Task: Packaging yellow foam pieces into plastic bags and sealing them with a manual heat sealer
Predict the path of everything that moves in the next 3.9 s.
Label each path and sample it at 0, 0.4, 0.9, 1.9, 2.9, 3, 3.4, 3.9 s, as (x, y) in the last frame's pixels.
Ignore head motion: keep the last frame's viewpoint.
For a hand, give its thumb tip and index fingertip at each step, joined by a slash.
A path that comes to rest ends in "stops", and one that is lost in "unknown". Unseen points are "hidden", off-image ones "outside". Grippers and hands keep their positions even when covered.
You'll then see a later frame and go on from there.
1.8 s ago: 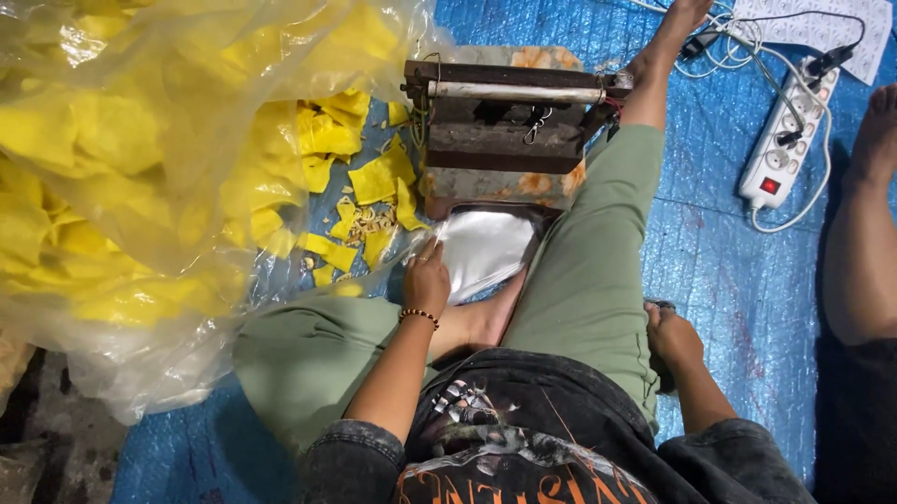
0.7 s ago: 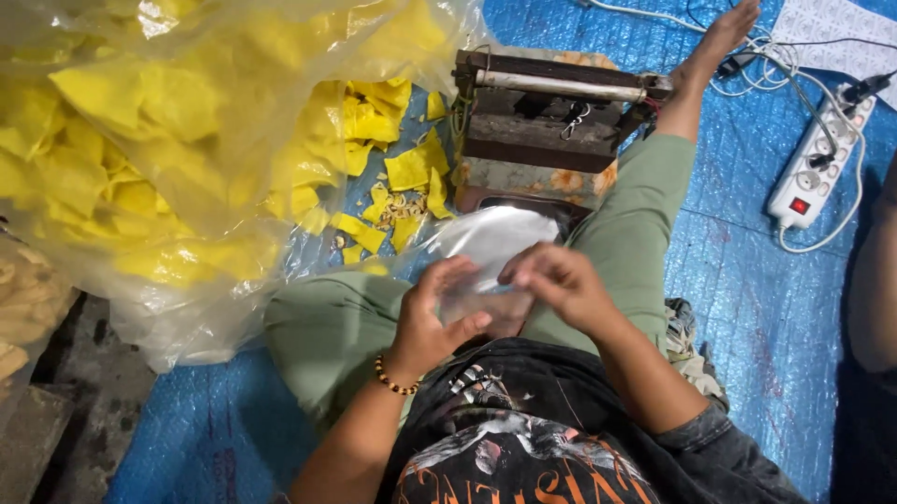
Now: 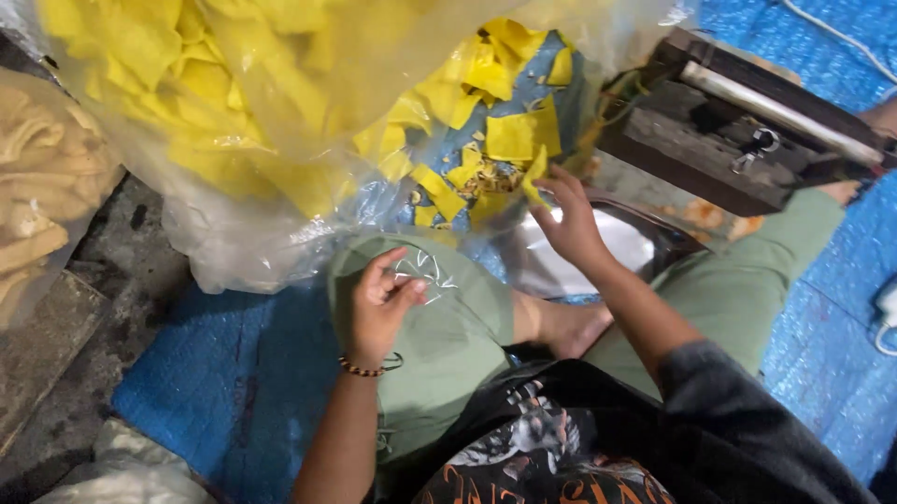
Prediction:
small clear plastic bag: (437, 284) (448, 295) (442, 272) (602, 312) (574, 322) (568, 316) (527, 327) (507, 264)
smaller yellow foam piece: (488, 74) (488, 74) (538, 158) (618, 311) (577, 316) (570, 307) (526, 329) (506, 284)
left hand: (421, 283)/(404, 250) (405, 277)/(416, 261) (406, 280)/(401, 238) (555, 320)/(575, 289) (569, 330)/(586, 283) (564, 331)/(577, 276) (513, 365)/(505, 317) (475, 316)/(490, 284)
right hand: (535, 205)/(536, 178) (500, 143)/(503, 109) (580, 165)/(576, 151) (658, 320)/(665, 306) (587, 342)/(584, 314) (581, 358)/(581, 322) (579, 345)/(580, 339) (509, 190)/(502, 177)

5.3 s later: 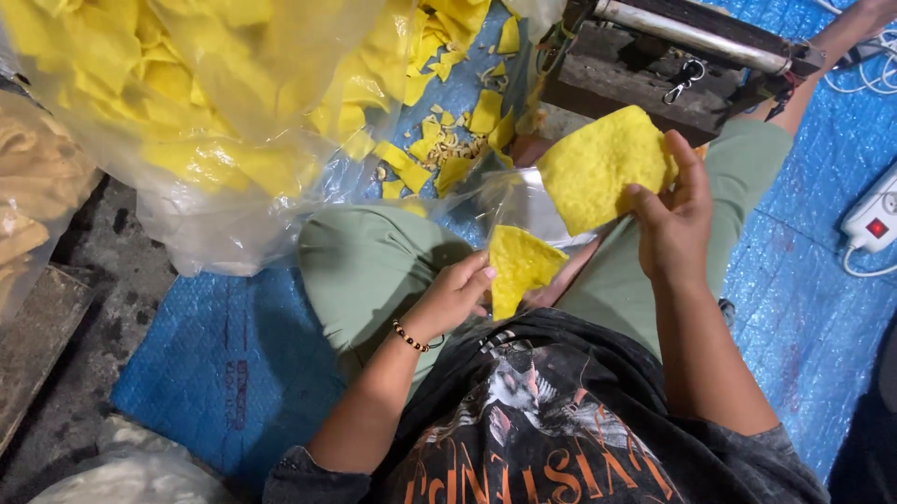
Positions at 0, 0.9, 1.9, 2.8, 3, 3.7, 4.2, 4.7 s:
small clear plastic bag: (519, 245) (544, 324) (543, 348) (548, 301) (538, 342) (555, 272) (564, 254) (608, 237)
smaller yellow foam piece: (520, 266) (537, 344) (529, 358) (487, 343) hidden hidden hidden hidden
large square yellow foam piece: (605, 169) (576, 276) (570, 300) (544, 302) (529, 353) (549, 290) (556, 276) (601, 243)
left hand: (492, 271)/(497, 255) (523, 301)/(533, 264) (532, 360)/(526, 284) (541, 259)/(557, 222) (536, 294)/(557, 263) (507, 240)/(528, 226) (502, 223)/(500, 209) (551, 206)/(561, 203)
right hand: (629, 191)/(670, 138) (638, 252)/(625, 235) (635, 270)/(616, 262) (608, 282)/(605, 274) (593, 308)/(583, 308) (626, 243)/(616, 239) (644, 250)/(651, 246) (675, 248)/(676, 246)

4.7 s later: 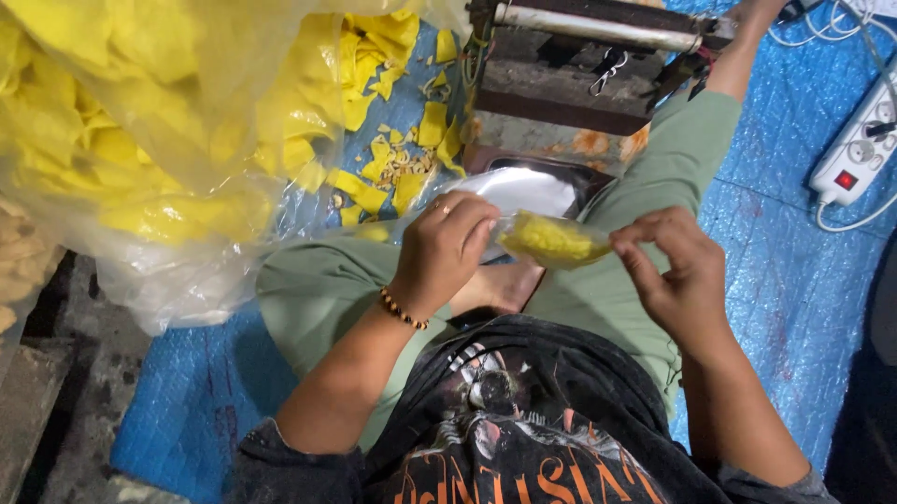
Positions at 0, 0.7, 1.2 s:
small clear plastic bag: (551, 237) (575, 122) (577, 121)
large square yellow foam piece: (552, 239) (575, 129) (576, 129)
left hand: (489, 215)/(498, 210) (523, 52)/(527, 52) (525, 49)/(528, 50)
right hand: (619, 238)/(619, 235) (654, 71)/(650, 75) (660, 71)/(655, 72)

